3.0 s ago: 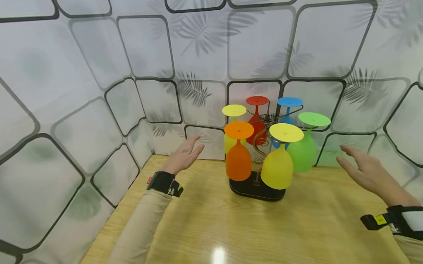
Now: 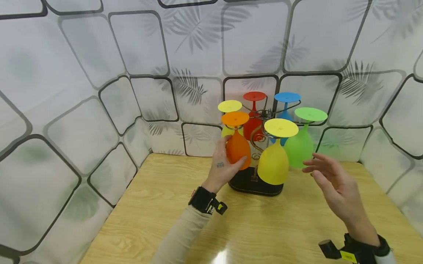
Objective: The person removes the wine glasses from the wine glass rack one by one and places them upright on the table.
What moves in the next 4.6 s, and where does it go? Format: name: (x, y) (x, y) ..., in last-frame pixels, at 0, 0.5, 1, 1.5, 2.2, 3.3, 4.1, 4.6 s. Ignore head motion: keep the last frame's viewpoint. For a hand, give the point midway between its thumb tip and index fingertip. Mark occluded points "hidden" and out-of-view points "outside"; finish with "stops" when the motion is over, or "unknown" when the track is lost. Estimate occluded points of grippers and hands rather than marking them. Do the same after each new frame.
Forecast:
orange plastic wine glass: (238, 144) (242, 147) (242, 148) (241, 152) (231, 162) (230, 177) (234, 181) (235, 183)
left hand: (238, 146) (242, 149) (243, 151) (242, 156) (232, 164) (229, 176) (233, 175) (234, 176)
right hand: (311, 163) (306, 166) (301, 168) (297, 172) (272, 187) (248, 187) (238, 193) (239, 194)

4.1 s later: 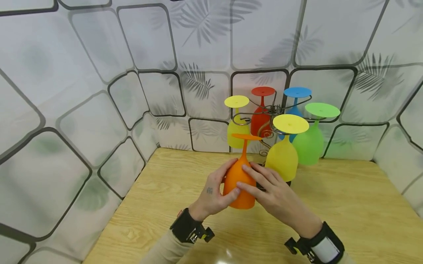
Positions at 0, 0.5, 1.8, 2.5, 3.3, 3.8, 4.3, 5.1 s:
orange plastic wine glass: (241, 177) (243, 181) (248, 186) (247, 190) (245, 188) (244, 184) (241, 186) (241, 186)
left hand: (240, 172) (240, 173) (237, 173) (237, 180) (242, 183) (241, 180) stops

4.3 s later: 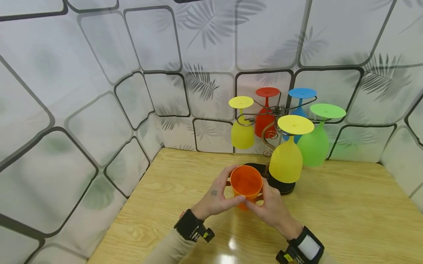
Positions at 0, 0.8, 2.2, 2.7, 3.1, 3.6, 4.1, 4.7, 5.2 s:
orange plastic wine glass: (246, 186) (247, 184) (246, 186) (254, 195) stops
left hand: (244, 180) (244, 179) (242, 175) (240, 175) (237, 167) (261, 161) (278, 154) (286, 156) (285, 160)
right hand: (247, 189) (246, 188) (244, 185) (255, 189) (290, 179) (308, 165) (292, 161) (292, 164) (292, 167)

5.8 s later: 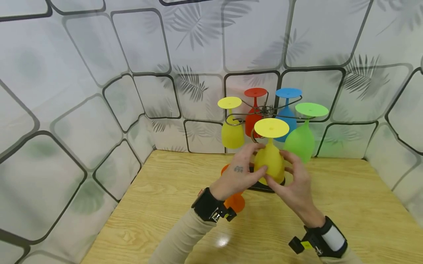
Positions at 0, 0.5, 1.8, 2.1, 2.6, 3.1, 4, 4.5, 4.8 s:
yellow plastic wine glass: (270, 157) (267, 155) (274, 151) (278, 152) (281, 155) (281, 161) (280, 173) (280, 181) (279, 183)
left hand: (266, 157) (264, 154) (271, 149) (274, 150) (278, 154) (280, 162) (277, 174) (276, 179) (275, 180)
right hand: (272, 164) (270, 161) (277, 157) (281, 157) (284, 161) (286, 167) (299, 169) (295, 176) (290, 183)

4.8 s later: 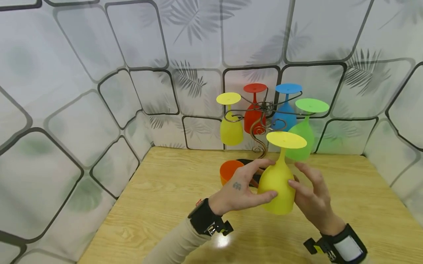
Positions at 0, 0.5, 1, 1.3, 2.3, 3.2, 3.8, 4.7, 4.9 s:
yellow plastic wine glass: (278, 180) (276, 182) (274, 184) (273, 185) (277, 187) (267, 180) (264, 181) (260, 184) (260, 183)
left hand: (274, 178) (273, 174) (271, 173) (270, 171) (271, 187) (264, 174) (260, 170) stops
right hand: (290, 181) (279, 184) (277, 188) (275, 191) (278, 186) (266, 183) (263, 182) stops

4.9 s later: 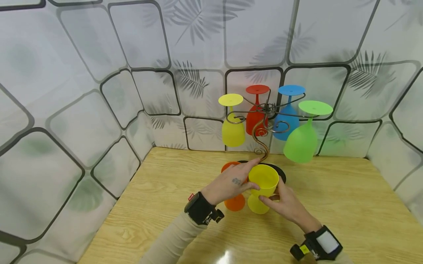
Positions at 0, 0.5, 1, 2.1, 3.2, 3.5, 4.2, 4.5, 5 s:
left hand: (259, 173) (259, 171) (258, 167) (286, 145) (296, 144) (295, 146) (291, 142) stops
right hand: (262, 185) (260, 185) (270, 181) (311, 141) (303, 140) (301, 141) (296, 137) stops

